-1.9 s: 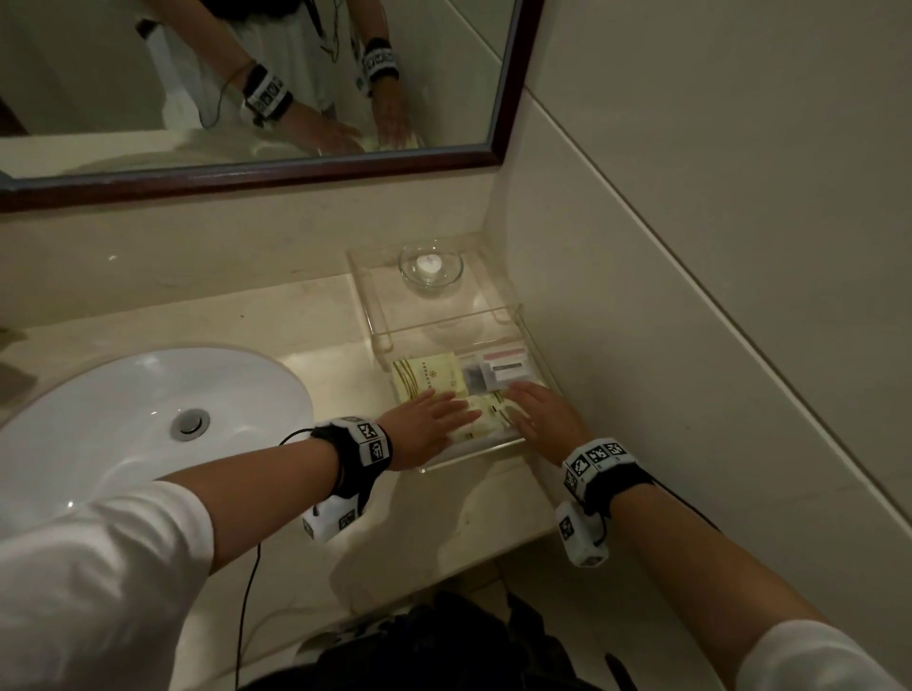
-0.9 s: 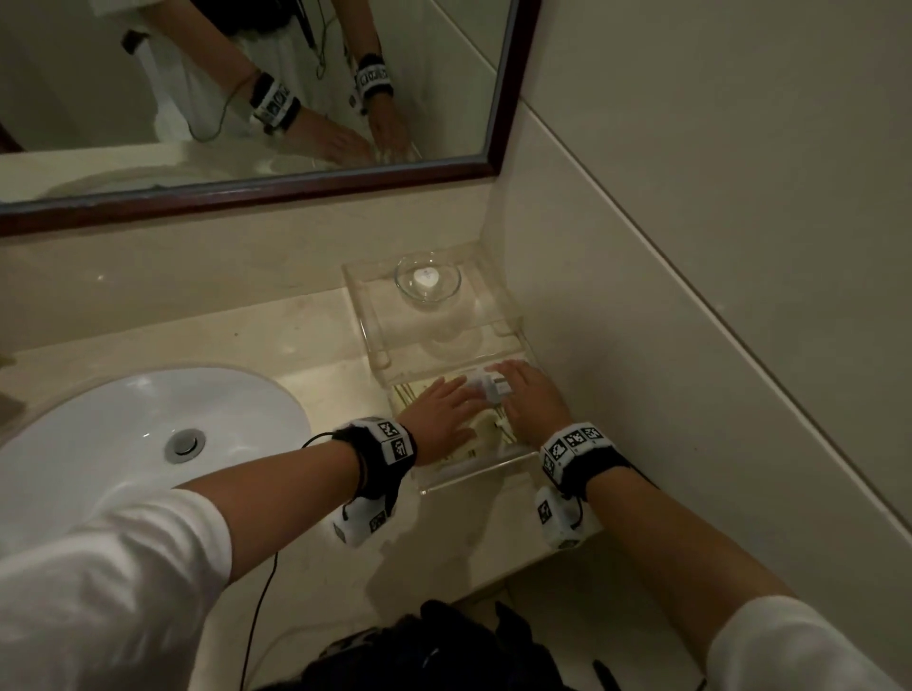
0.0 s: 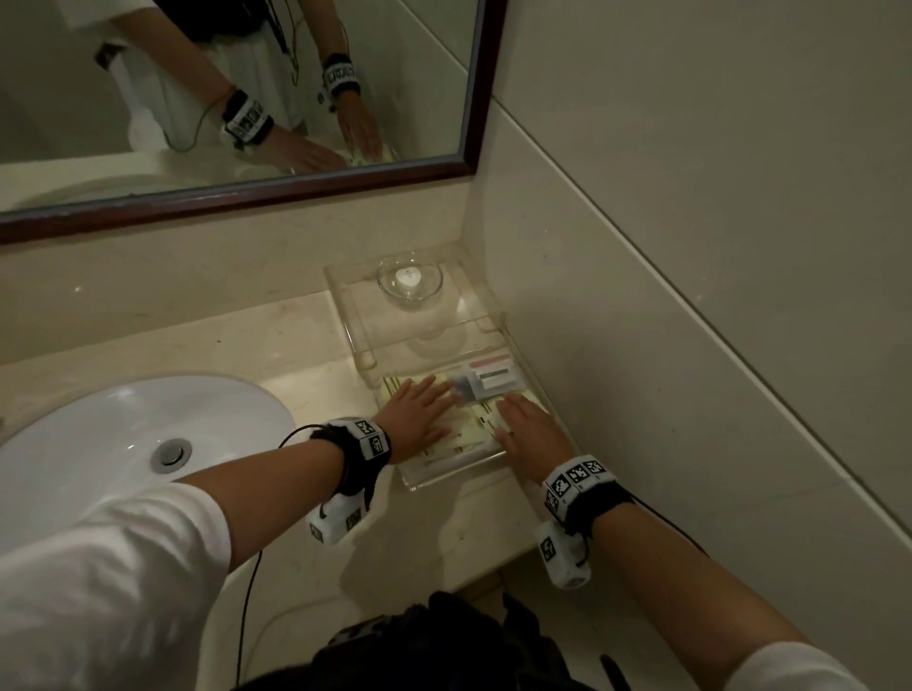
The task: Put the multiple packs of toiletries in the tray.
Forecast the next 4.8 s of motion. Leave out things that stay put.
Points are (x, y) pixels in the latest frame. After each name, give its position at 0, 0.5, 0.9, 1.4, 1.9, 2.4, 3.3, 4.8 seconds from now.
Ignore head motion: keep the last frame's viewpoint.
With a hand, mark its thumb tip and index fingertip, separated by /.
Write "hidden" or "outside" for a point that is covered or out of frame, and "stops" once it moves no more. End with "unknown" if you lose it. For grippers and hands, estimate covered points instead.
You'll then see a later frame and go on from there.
left hand: (458, 429)/(459, 393) (412, 414)/(427, 388) (420, 421)/(426, 381) (408, 439)/(404, 397) (404, 437)/(404, 396) (413, 436)/(416, 398) (424, 459)/(445, 433) (414, 400)/(411, 365)
right hand: (499, 424)/(500, 397) (465, 453)/(447, 433) (464, 460)/(442, 440) (464, 423)/(455, 391) (479, 407)/(475, 385) (478, 403)/(480, 367) (520, 426)/(507, 403) (515, 437)/(506, 447)

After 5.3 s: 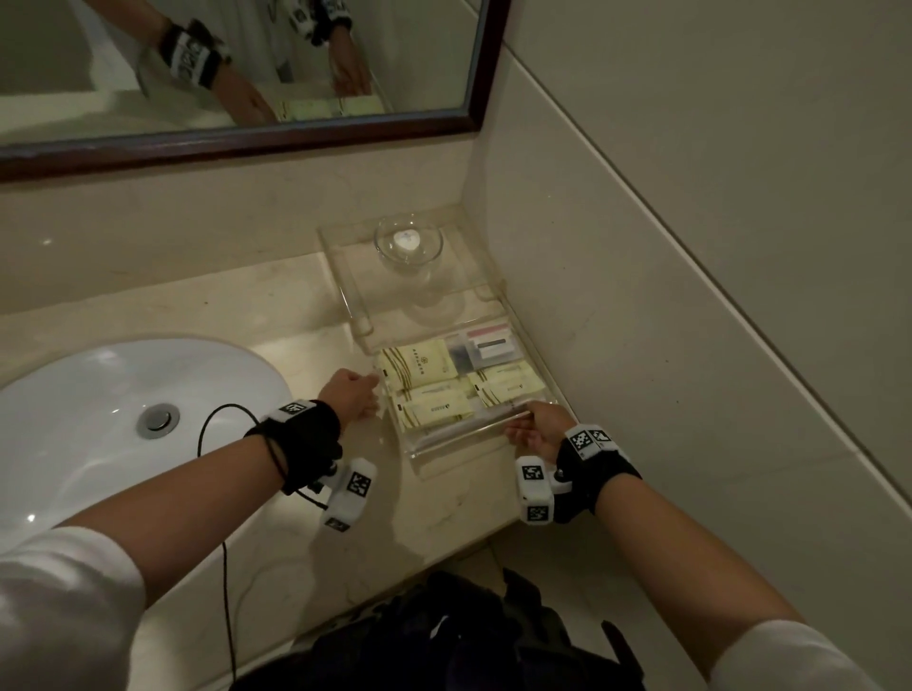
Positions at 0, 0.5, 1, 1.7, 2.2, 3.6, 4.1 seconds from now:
clear acrylic tray of toiletry packs: (462, 388) (461, 383) (460, 384) (450, 349) (448, 344) (431, 299) (420, 285)
left hand: (379, 375)/(378, 393) (394, 415)/(398, 424) (401, 408)/(405, 421) (379, 376)/(381, 393) (381, 371)/(389, 387) (373, 350)/(372, 344) (366, 337)/(363, 327)
right hand: (521, 410)/(512, 416) (541, 406)/(526, 411) (534, 408)/(520, 408) (525, 373)/(510, 375) (524, 366)/(514, 368) (468, 330)/(459, 332) (460, 318)/(452, 319)

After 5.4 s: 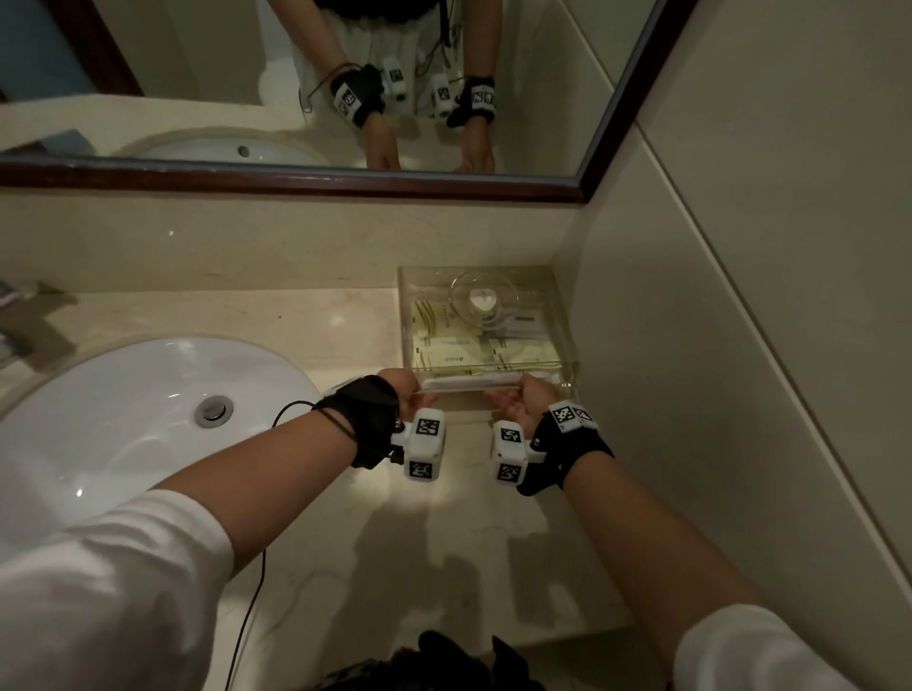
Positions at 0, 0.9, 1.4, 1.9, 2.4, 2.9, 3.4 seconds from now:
clear acrylic tray of toiletry packs: (483, 341) (484, 324) (484, 322) (483, 319) (481, 321) stops
right hand: (509, 381)/(501, 382) (509, 369)/(505, 367) (494, 363)/(487, 368) (507, 372)/(495, 368) (503, 374)/(491, 366) (500, 373)/(492, 370) (487, 373)/(480, 370)

